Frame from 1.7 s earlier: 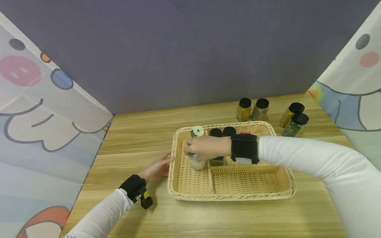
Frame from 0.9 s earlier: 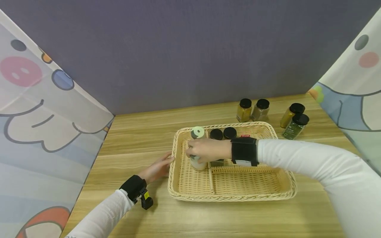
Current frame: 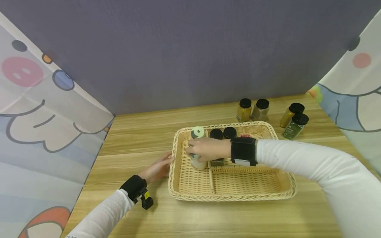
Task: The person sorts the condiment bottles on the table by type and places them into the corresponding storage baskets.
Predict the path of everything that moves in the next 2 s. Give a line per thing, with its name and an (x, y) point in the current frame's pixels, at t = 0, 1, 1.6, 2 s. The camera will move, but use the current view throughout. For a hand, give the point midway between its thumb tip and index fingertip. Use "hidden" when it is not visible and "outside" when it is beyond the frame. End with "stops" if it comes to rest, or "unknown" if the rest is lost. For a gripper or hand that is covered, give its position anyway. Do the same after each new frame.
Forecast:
right hand: (193, 161) (192, 147) (203, 132) (214, 119)

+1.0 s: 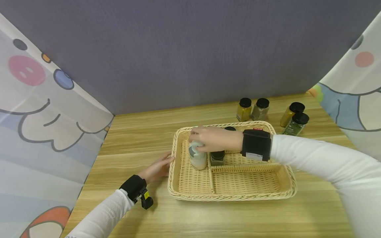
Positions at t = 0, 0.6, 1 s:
right hand: (192, 147) (203, 132) (214, 119)

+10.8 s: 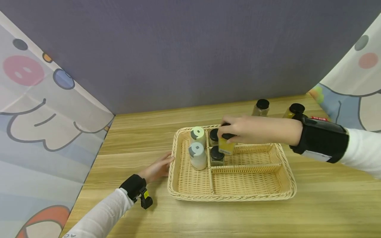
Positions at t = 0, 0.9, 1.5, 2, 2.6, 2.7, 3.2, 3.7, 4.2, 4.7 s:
black-lidded jar of yellow spice: (227, 142) (224, 160) (223, 171) (223, 178) (223, 180) stops
right hand: (224, 144) (223, 166) (224, 180) (222, 187) (221, 185) (221, 185) (221, 187) (220, 189) stops

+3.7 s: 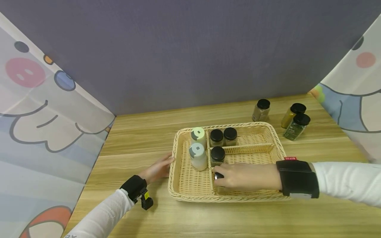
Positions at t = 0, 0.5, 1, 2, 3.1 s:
right hand: (220, 190) (220, 191) (219, 192) (216, 185) (236, 121)

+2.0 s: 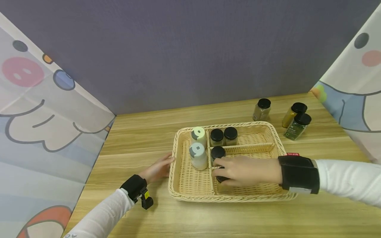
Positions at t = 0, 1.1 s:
right hand: (216, 185) (236, 120)

